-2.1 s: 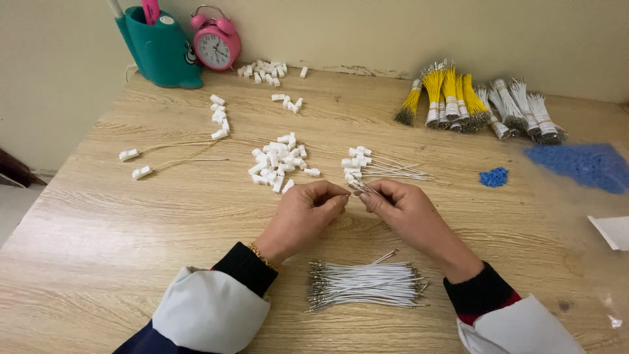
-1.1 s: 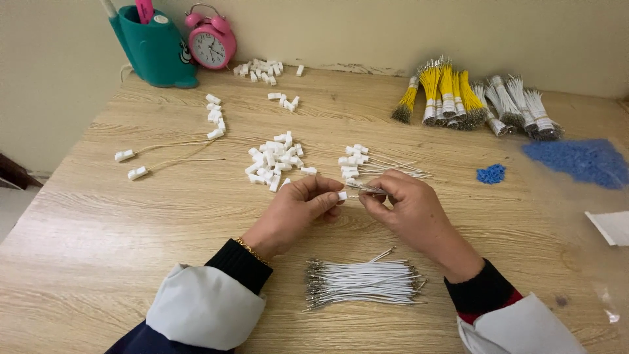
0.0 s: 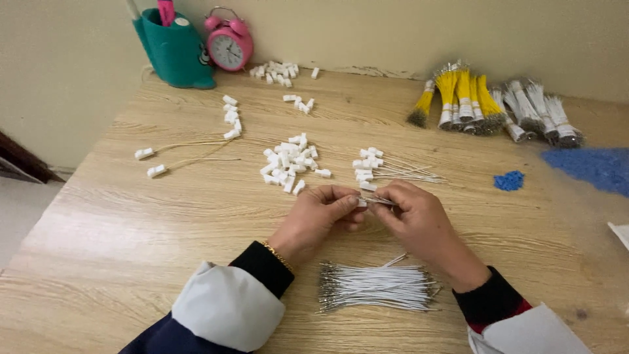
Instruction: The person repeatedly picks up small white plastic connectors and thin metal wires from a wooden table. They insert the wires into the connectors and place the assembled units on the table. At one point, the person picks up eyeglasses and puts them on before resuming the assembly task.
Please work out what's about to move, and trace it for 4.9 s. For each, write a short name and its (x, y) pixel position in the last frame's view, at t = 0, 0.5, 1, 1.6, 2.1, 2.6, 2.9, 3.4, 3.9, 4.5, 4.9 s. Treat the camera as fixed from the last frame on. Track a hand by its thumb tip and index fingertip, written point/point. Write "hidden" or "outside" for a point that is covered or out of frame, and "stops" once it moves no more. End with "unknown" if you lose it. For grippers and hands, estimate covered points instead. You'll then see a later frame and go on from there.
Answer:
small bunch of thin white wires: (379, 201) (387, 185) (386, 185) (381, 193) (390, 192) (390, 195) (391, 192) (391, 193) (389, 193) (383, 197) (381, 199)
white plastic connector: (362, 203) (365, 187) (362, 191) (363, 191) (364, 192) (364, 192) (364, 192) hidden hidden hidden hidden
white plastic connector: (323, 173) (325, 172) hidden hidden hidden (348, 189) (350, 190) (355, 191) (356, 191) (360, 194) (360, 197)
left hand: (358, 199)/(360, 198) (319, 182)/(322, 164) (339, 188)/(340, 177) (355, 192)/(358, 196) (355, 194)/(359, 195) (342, 182)/(347, 180) (342, 186)/(345, 179) (348, 189)/(349, 182) (350, 193)/(350, 184) (356, 195)/(356, 187) (358, 197)/(358, 188)
right hand: (375, 207)/(371, 204) (389, 191)/(383, 187) (383, 193)/(374, 185) (377, 199)/(370, 200) (377, 199)/(374, 195) (378, 202)/(376, 197) (382, 198)/(379, 195) (379, 198)/(378, 196) (380, 198)/(380, 198) (377, 200)/(374, 197) (374, 201)/(368, 199)

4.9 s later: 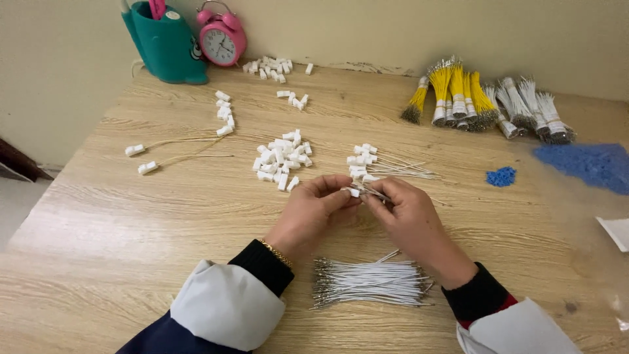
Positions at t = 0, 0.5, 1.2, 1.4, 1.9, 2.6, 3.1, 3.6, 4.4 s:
small bunch of thin white wires: (375, 194) (380, 181) (382, 186) (377, 191) (386, 187) (384, 191) (383, 192) (383, 189) (378, 192)
white plastic connector: (293, 183) (294, 181) (346, 201) (346, 197) (345, 187) (347, 185) (349, 186) (347, 185) (354, 190)
left hand: (352, 192)/(352, 183) (297, 190)/(289, 179) (348, 185)/(352, 176) (352, 189)/(355, 186) (340, 183)/(346, 176) (341, 181)/(342, 173) (343, 184)/(342, 177) (342, 185)/(342, 176) (350, 189)/(348, 182)
right hand: (369, 196)/(362, 194) (381, 189)/(377, 183) (370, 188)/(364, 183) (367, 195)/(362, 185) (370, 190)/(366, 185) (371, 197)/(373, 194) (371, 194)/(370, 194) stops

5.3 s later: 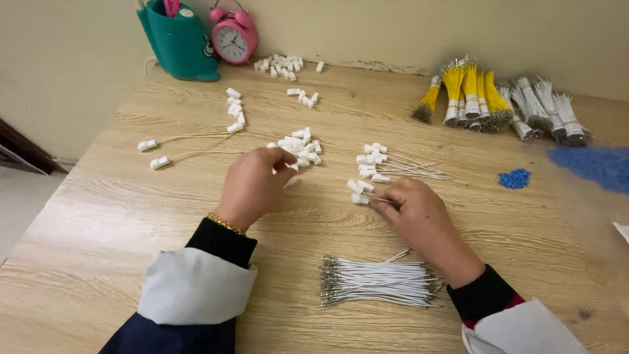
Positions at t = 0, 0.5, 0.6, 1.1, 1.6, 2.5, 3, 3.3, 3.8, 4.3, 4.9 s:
small bunch of thin white wires: (381, 200) (381, 187) (378, 188) (383, 198) (392, 194) (390, 195) (385, 196) (384, 198) (385, 193) (374, 188) (380, 190)
white plastic connector: hidden hidden hidden hidden (352, 196) (355, 189) (363, 193) (363, 194) (364, 193) (363, 191) hidden
left hand: (292, 172)/(292, 163) (302, 187)/(303, 172) (329, 188)/(337, 169) (358, 200)/(356, 197) (348, 185)/(354, 182) (349, 186)/(350, 178) (355, 192)/(358, 183) (358, 193)/(360, 185) (308, 168)/(312, 149) (311, 176)/(311, 164) (353, 190)/(359, 185)
right hand: (375, 205)/(375, 199) (380, 188)/(376, 185) (377, 187)/(370, 187) (369, 197)/(362, 196) (378, 197)/(374, 194) (378, 198)/(379, 198) (376, 201)/(377, 197) (375, 201)/(373, 198) (381, 198)/(378, 194) (380, 191)/(371, 190) (378, 192)/(371, 186)

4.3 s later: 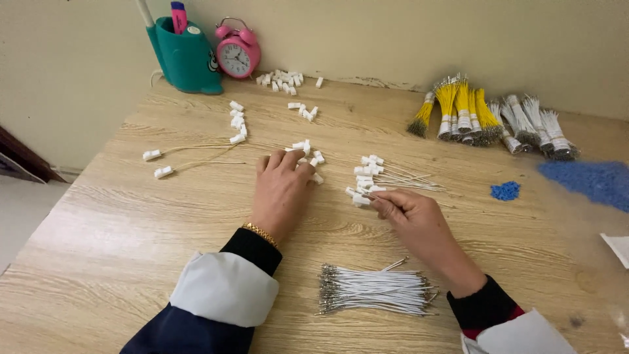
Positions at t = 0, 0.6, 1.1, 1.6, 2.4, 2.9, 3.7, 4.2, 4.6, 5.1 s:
small bunch of thin white wires: (371, 198) (377, 199) (390, 202) (392, 201) (389, 203) (383, 205) stops
left hand: (311, 186)/(311, 175) (351, 200)/(357, 195) (356, 210)/(355, 191) (357, 212)/(357, 196) stops

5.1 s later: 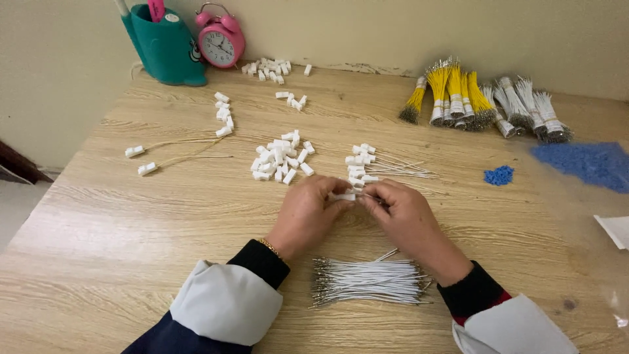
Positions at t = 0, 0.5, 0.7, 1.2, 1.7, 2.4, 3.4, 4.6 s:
small bunch of thin white wires: (371, 197) (380, 180) (376, 185) (372, 190) (368, 187) (382, 191) (385, 193) (376, 195)
white plastic connector: (345, 197) (352, 208) (352, 208) (352, 208) (352, 208) (352, 208) hidden hidden
white plastic connector: (307, 169) (312, 173) (314, 175) (329, 188) (346, 205) (346, 183) (347, 188) (353, 195)
left hand: (350, 203)/(350, 187) (308, 176)/(310, 171) (310, 180)/(313, 174) (358, 194)/(364, 185) (353, 187)/(360, 188) (339, 181)/(348, 173) (343, 194)/(350, 177) (348, 193)/(349, 184)
right hand: (364, 201)/(358, 198) (376, 186)/(374, 180) (373, 190)/(368, 182) (367, 190)/(362, 187) (366, 189)/(360, 185) (372, 194)/(368, 195) (372, 195)/(372, 199) (367, 199)/(366, 197)

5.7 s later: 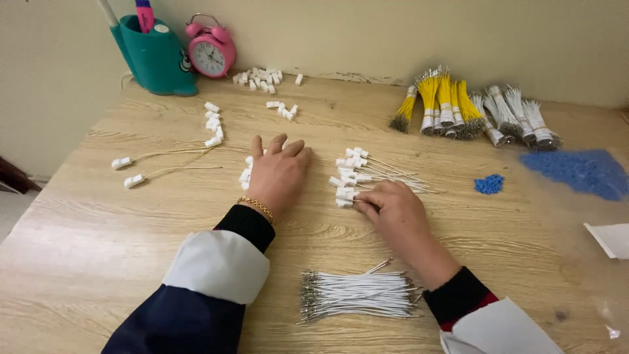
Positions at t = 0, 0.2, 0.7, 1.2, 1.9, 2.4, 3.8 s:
small bunch of thin white wires: (362, 201) (365, 191) (355, 201) (359, 204) (355, 210) (355, 210) (350, 215)
left hand: (302, 164)/(310, 154) (299, 167)/(304, 165) (332, 199)/(337, 195) (334, 217)/(338, 197) (336, 219)/(342, 200) (336, 221)/(338, 202) (344, 222)/(343, 209)
right hand: (359, 207)/(359, 202) (361, 196)/(357, 190) (361, 205)/(350, 197) (361, 205)/(356, 202) (359, 213)/(354, 212) (358, 213)/(355, 211) (350, 216)/(347, 216)

